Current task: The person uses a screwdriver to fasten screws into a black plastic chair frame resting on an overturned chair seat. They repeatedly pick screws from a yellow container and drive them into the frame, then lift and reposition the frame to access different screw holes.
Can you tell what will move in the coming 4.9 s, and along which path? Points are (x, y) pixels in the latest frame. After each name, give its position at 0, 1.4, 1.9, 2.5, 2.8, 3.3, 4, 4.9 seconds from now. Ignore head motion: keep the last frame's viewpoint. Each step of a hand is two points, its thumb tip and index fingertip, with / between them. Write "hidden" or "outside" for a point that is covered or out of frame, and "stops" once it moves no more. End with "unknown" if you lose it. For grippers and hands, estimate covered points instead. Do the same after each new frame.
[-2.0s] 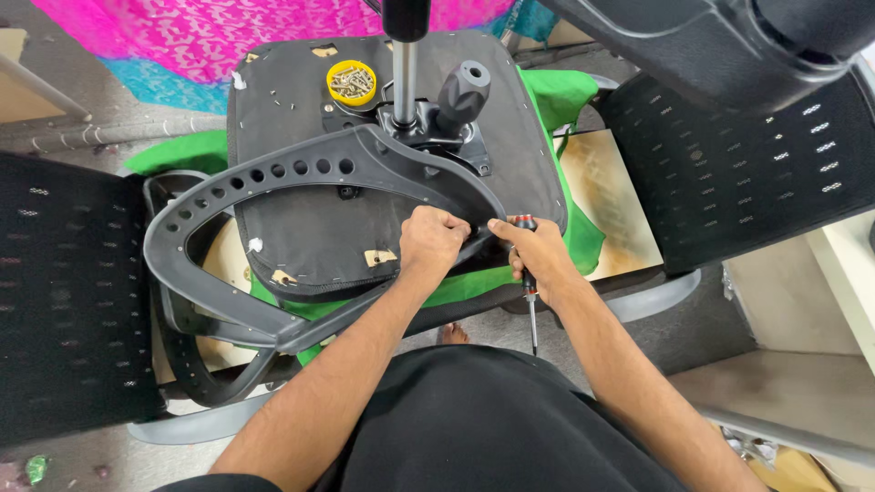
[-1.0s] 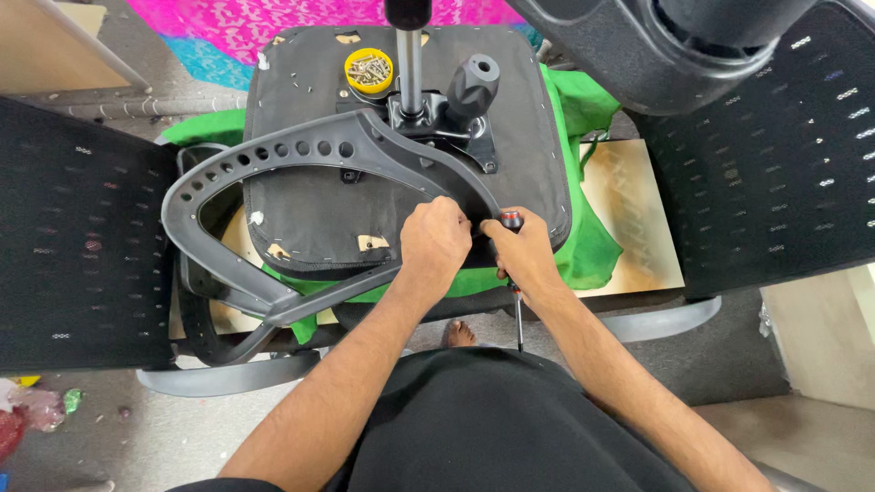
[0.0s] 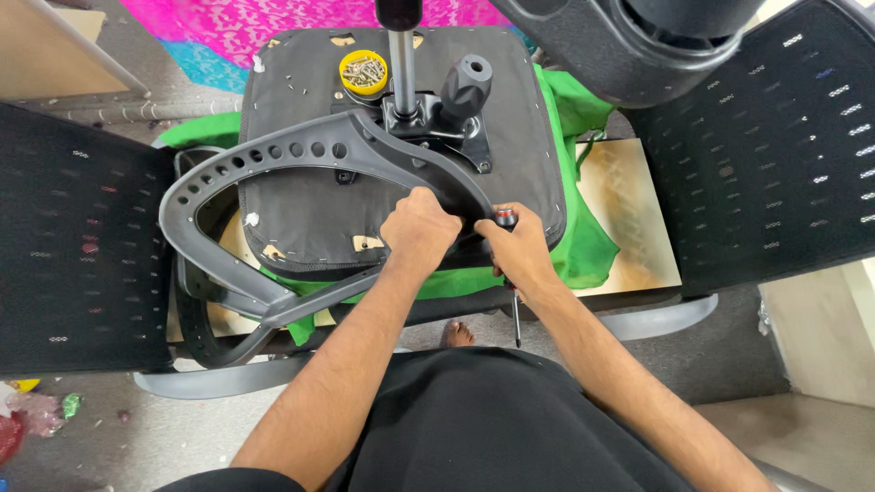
red and black screwdriver: (511, 267) (526, 202) (513, 219) (498, 207) (489, 206) (488, 193) (492, 189) (479, 189)
left hand: (454, 223)/(431, 214) (463, 227)/(452, 232) (465, 225)/(452, 230) (463, 227)/(454, 230) (460, 226)/(454, 230) (460, 223)/(456, 230) (460, 222)/(455, 229) (460, 223)/(439, 227)
right hand: (478, 225)/(484, 218) (516, 208)/(553, 174) (502, 223)/(535, 194) (485, 209)/(519, 158) (496, 211)/(505, 177) (497, 204)/(515, 171) (480, 189)/(509, 153) (481, 196)/(491, 164)

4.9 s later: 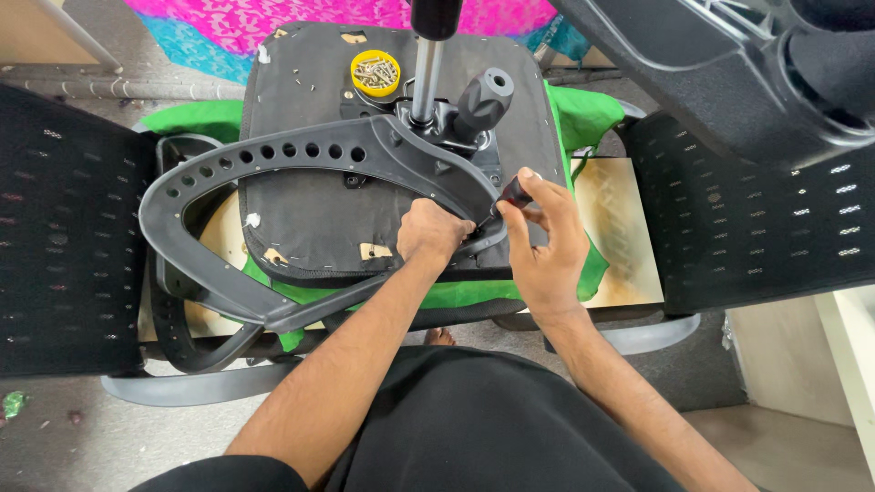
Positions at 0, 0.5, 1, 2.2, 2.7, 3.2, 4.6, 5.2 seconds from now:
red and black screwdriver: (509, 200) (504, 206) (525, 192) (505, 194) (509, 202) (506, 207) (509, 196) (519, 191)
left hand: (472, 230)/(450, 232) (477, 223)/(468, 225) (524, 218)/(509, 190) (505, 218)/(496, 167) (504, 215)/(499, 181) (511, 226)/(496, 185) (502, 205)/(506, 162) (503, 219)/(514, 161)
right hand: (508, 206)/(525, 175) (505, 218)/(520, 183) (527, 196)/(550, 162) (503, 209)/(516, 184) (508, 214)/(522, 190) (496, 212)/(514, 197) (503, 214)/(514, 187) (518, 207)/(525, 178)

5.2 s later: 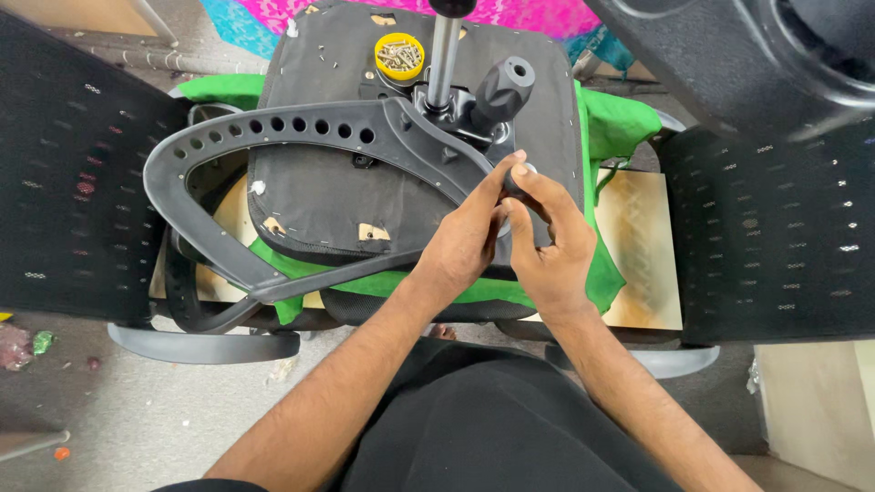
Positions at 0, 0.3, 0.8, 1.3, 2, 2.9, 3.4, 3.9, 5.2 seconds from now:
black plastic armrest frame: (346, 141) (343, 137) (344, 139) (334, 139) (349, 132) (404, 48) (419, 54) (416, 59) (297, 113)
red and black screwdriver: (515, 187) (516, 184) (529, 184) (570, 189) (530, 251) (553, 277) (554, 277) (562, 269) (436, 267)
left hand: (500, 216)/(516, 157) (495, 223)/(517, 161) (443, 223)/(457, 182) (346, 188)/(357, 180) (226, 214)/(224, 211) (243, 97)/(248, 81) (280, 109)/(277, 82) (328, 166)/(279, 128) (193, 175)/(207, 181)
right hand: (513, 204)/(523, 174) (507, 201)/(525, 177) (521, 196)/(567, 162) (547, 201)/(618, 163) (505, 212)/(526, 206) (535, 244)/(554, 254) (532, 246)/(557, 257) (529, 227)/(550, 239) (421, 233)/(433, 235)

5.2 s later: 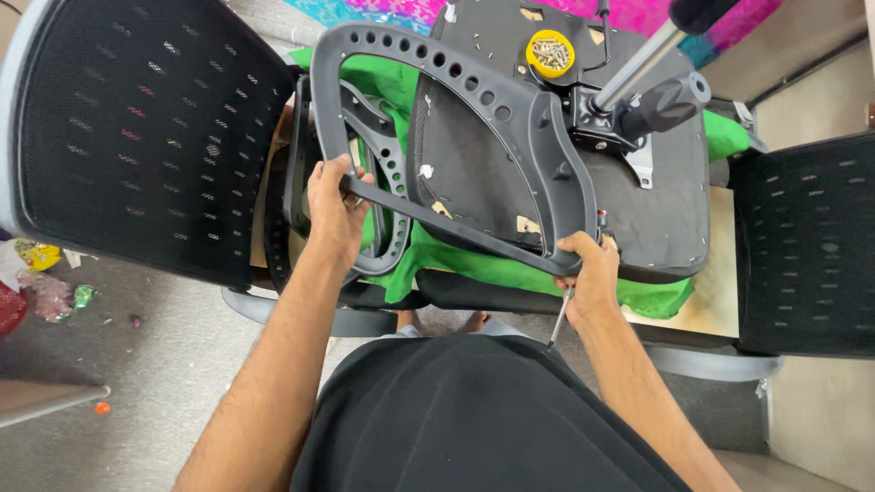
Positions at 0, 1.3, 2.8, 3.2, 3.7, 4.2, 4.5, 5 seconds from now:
black plastic armrest frame: (479, 109) (440, 119) (342, 191) (336, 187) (346, 176) stops
red and black screwdriver: (580, 273) (522, 275) (452, 228) (451, 212) (521, 187) (572, 205) (570, 196) (567, 189)
left hand: (342, 157)/(344, 162) (329, 157)/(312, 145) (286, 256)/(252, 225) (312, 228)/(269, 190) (449, 162)/(455, 141) (493, 137)/(503, 116) (496, 94)/(508, 76) (510, 65)/(509, 62)
right hand: (567, 239)/(577, 243) (494, 231)/(483, 242) (421, 214)/(421, 199) (426, 214)/(430, 182) (502, 196)/(511, 172) (565, 215)/(555, 187) (561, 213)/(556, 182) (557, 207)/(552, 175)

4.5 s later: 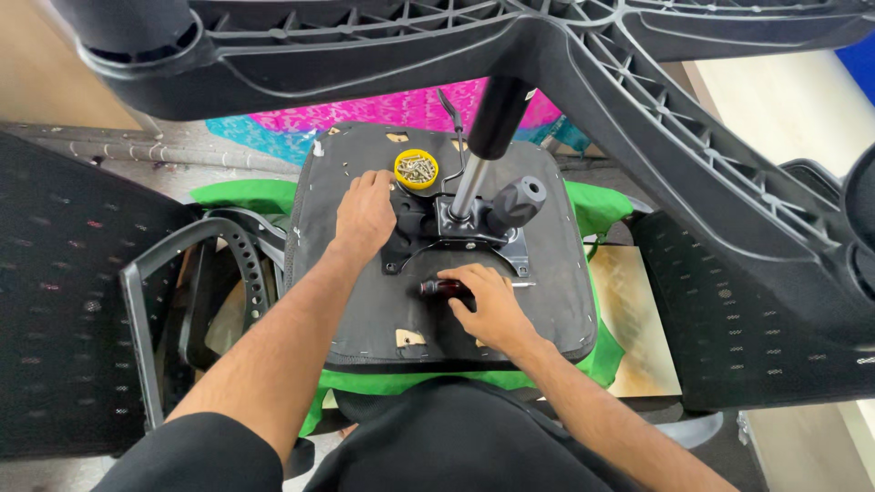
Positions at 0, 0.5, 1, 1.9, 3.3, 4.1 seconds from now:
red and black screwdriver: (458, 287) (454, 281) (455, 281) (442, 286) (466, 326) (453, 332)
small silver screw: hidden hidden hidden (395, 177) (438, 320) (420, 329)
left hand: (382, 199)/(390, 182) (395, 168)/(396, 165) (408, 166)/(409, 162) (397, 187)/(401, 164) (398, 290)/(375, 250) (396, 259)/(390, 232)
right hand: (453, 304)/(442, 276) (447, 299)/(437, 271) (447, 297)/(436, 270) (442, 302)/(434, 271) (442, 324)/(444, 313) (424, 334)/(442, 325)

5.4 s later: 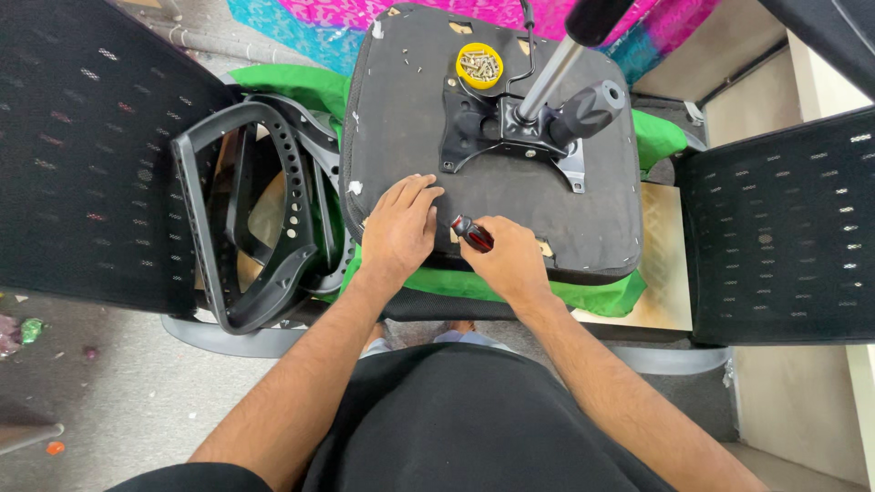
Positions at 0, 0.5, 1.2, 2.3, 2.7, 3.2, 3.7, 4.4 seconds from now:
red and black screwdriver: (479, 238) (484, 234) (561, 202) (534, 195) (530, 197) stops
left hand: (430, 210)/(437, 190) (430, 213)/(438, 194) (472, 245)/(466, 233) stops
right hand: (464, 241)/(474, 231) (446, 243)/(475, 218) (544, 207)/(606, 162) (520, 208)/(568, 162) (519, 209)/(565, 164) (530, 210)/(562, 173) (529, 205)/(564, 168) (535, 209)/(556, 173)

